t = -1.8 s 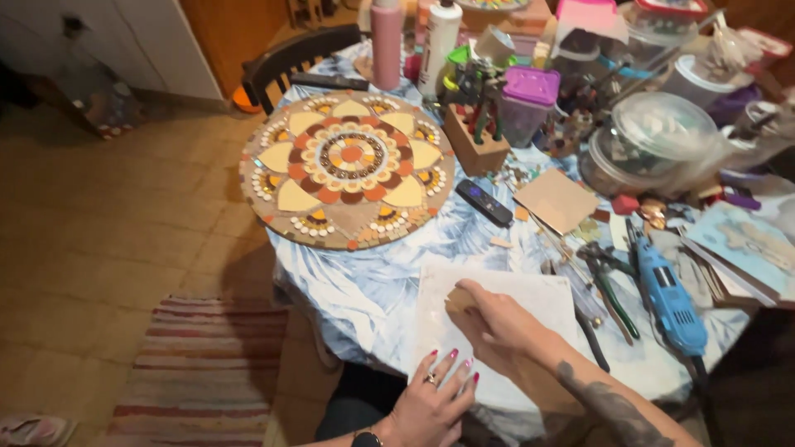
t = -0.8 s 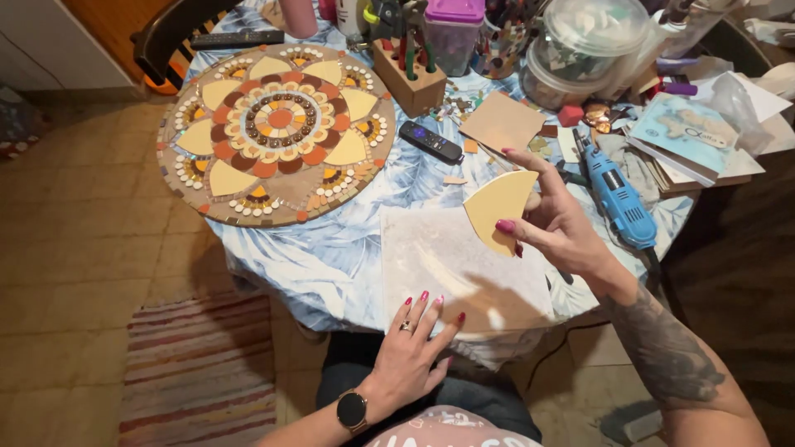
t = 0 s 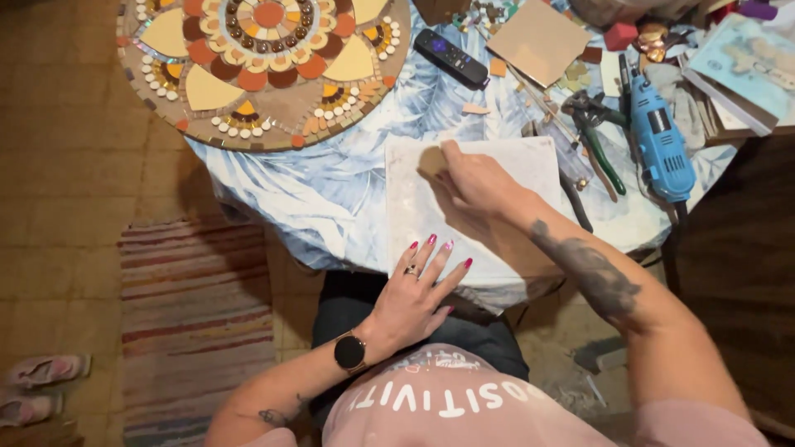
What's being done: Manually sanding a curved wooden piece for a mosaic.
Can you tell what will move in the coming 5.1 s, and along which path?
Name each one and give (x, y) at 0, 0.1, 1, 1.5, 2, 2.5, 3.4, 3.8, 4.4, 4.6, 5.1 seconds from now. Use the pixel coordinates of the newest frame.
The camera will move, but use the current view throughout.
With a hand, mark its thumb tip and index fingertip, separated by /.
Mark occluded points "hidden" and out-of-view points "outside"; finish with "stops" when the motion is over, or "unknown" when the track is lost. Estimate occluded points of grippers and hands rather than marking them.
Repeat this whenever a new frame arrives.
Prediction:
yellow petal-shaped wooden piece: (434, 160) (460, 189) (541, 246) (525, 222) (519, 222) (516, 223) (443, 190) (470, 217) (529, 256) (542, 234) (526, 236)
left hand: (448, 306)/(470, 263) (449, 307)/(471, 262) (453, 312)/(467, 261) (508, 286)/(493, 222) (507, 285)/(492, 221) (502, 287)/(484, 221) (452, 301)/(447, 253) (455, 309)/(446, 255) (454, 312)/(448, 255) (468, 295)/(461, 242) (504, 288)/(496, 222)
right hand: (442, 180)/(446, 160) (471, 206)/(472, 187) (558, 269)/(561, 248) (532, 231)/(529, 209) (529, 229)/(525, 212) (522, 232)/(523, 211) (456, 214)/(447, 178) (485, 245)/(467, 201) (541, 269)/(529, 237) (546, 243)/(565, 196) (529, 243)/(552, 196)

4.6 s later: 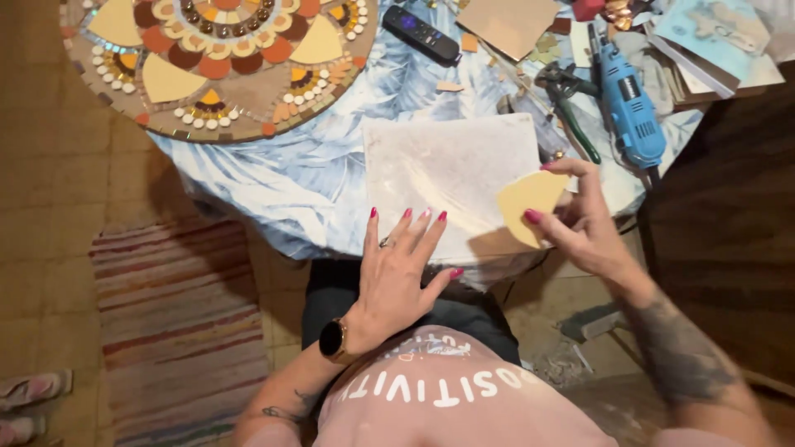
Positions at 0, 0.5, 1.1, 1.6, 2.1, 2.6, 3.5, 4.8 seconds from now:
yellow petal-shaped wooden piece: (529, 205) (514, 209) (476, 201) (495, 205) (471, 187) (515, 226) (510, 229) (498, 235)
left hand: (456, 272)/(446, 218) (494, 266)/(483, 197) (447, 267)/(447, 226) (458, 286)/(444, 226) (461, 292)/(448, 228) (468, 266)/(450, 207) (486, 212)/(486, 218) (494, 207)/(475, 231)
right hand: (533, 214)/(552, 163) (518, 216)/(539, 164) (504, 233)/(482, 185) (509, 223)/(498, 187) (481, 204)/(470, 185) (519, 233)/(543, 187) (507, 238)/(534, 194) (497, 247)/(503, 190)

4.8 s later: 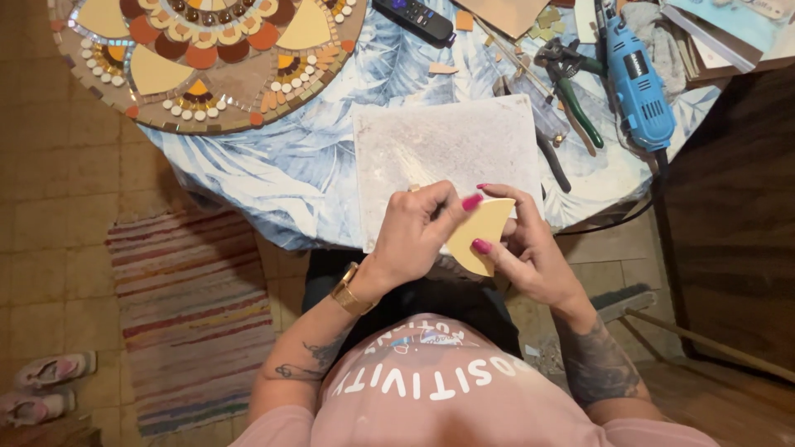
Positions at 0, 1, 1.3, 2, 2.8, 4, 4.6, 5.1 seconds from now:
yellow petal-shaped wooden piece: (479, 231) (499, 204) (505, 196) (498, 194) (496, 195) (449, 170) (488, 221) (405, 115)
left hand: (472, 202)/(455, 227) (446, 211)/(447, 189) (429, 223)/(403, 160) (479, 249)/(454, 177) (477, 201)/(453, 221) (442, 257)/(440, 225) (452, 284)/(446, 229) (449, 287)/(446, 234)
right hand: (479, 244)/(487, 185) (503, 211)/(518, 153) (530, 190)/(530, 153) (507, 199)/(532, 165) (502, 203)/(529, 170) (439, 169)/(456, 136) (493, 237)/(491, 200) (407, 125)/(407, 93)

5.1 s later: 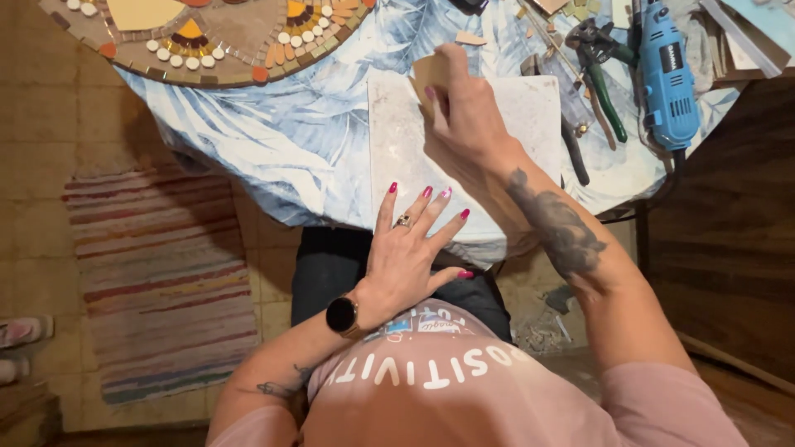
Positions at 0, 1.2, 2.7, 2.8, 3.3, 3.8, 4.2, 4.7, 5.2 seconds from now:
yellow petal-shaped wooden piece: (429, 79) (521, 203) (553, 170) (540, 170) (413, 95) (508, 203) (400, 90) (438, 165) (501, 199)
left hand: (465, 273)/(465, 216) (463, 275)/(465, 214) (468, 276)/(469, 220) (465, 277)/(465, 221) (456, 283)/(458, 225) stops
right hand: (430, 92)/(434, 52) (530, 220)/(530, 180) (555, 173)/(577, 127) (541, 176)/(561, 132) (424, 108)/(417, 70) (515, 221)/(512, 182) (398, 104)/(400, 68) (440, 184)/(435, 147) (527, 222)/(504, 175)

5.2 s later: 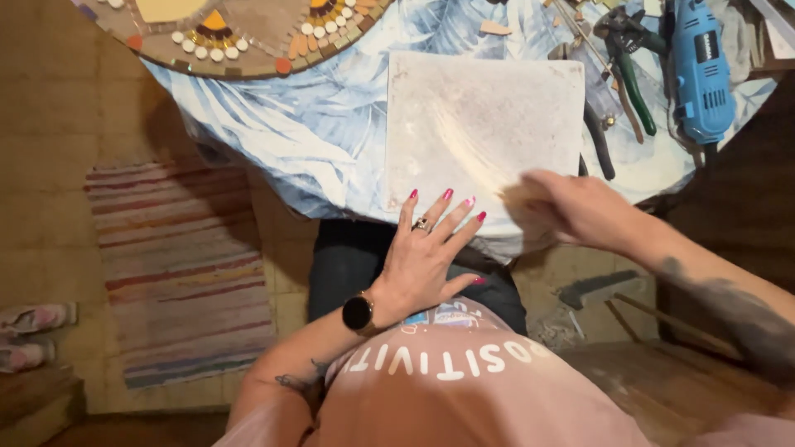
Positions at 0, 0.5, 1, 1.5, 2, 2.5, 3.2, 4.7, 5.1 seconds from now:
yellow petal-shaped wooden piece: (524, 195) (521, 184) (521, 183) (428, 94) (502, 187) (498, 181) (517, 189) (436, 139) (464, 164)
left hand: (476, 277)/(483, 218) (495, 255)/(489, 205) (489, 251)/(483, 195) (470, 279)/(470, 219) (467, 276)/(470, 218) (466, 272)/(470, 217) (487, 248)/(472, 188) (470, 275)/(465, 221) (481, 266)/(466, 219)
right hand: (549, 219)/(528, 171) (525, 189)/(538, 144) (522, 187)/(536, 146) (436, 109)/(431, 67) (509, 206)/(496, 169) (511, 192)/(494, 166) (518, 190)/(533, 151) (442, 158)/(445, 121) (466, 183)/(472, 146)

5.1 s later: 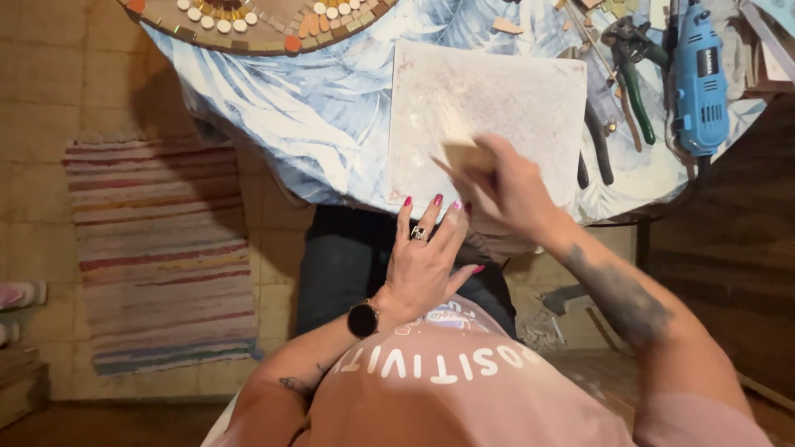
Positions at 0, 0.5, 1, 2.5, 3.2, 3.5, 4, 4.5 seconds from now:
yellow petal-shaped wooden piece: (466, 159) (532, 201) (550, 168) (514, 191) (518, 198) (425, 100) (492, 178) (502, 187)
right hand: (466, 178)/(474, 141) (547, 216)/(542, 178) (544, 179)/(573, 140) (515, 209)/(513, 169) (523, 209)/(520, 172) (424, 125)/(424, 75) (494, 188)/(485, 150) (504, 205)/(505, 148)

